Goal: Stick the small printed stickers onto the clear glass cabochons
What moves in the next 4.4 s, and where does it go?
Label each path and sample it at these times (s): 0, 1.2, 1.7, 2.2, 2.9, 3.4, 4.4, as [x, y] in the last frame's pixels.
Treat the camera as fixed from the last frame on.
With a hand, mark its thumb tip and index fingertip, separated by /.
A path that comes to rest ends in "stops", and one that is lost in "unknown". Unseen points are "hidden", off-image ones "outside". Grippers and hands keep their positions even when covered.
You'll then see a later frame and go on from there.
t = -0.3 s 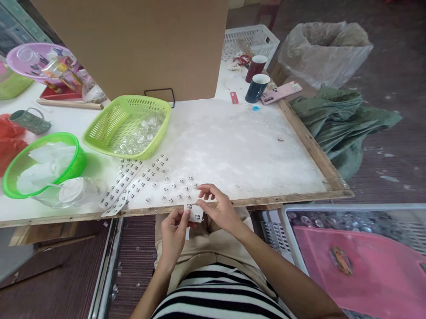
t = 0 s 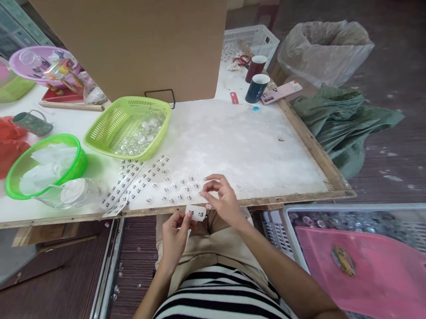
white sticker backing strip: [195, 214] [196, 216] [201, 219] [205, 222] [204, 222] [198, 226] [195, 226]
right hand: [203, 192]/[206, 180] [197, 213]/[197, 194] unknown

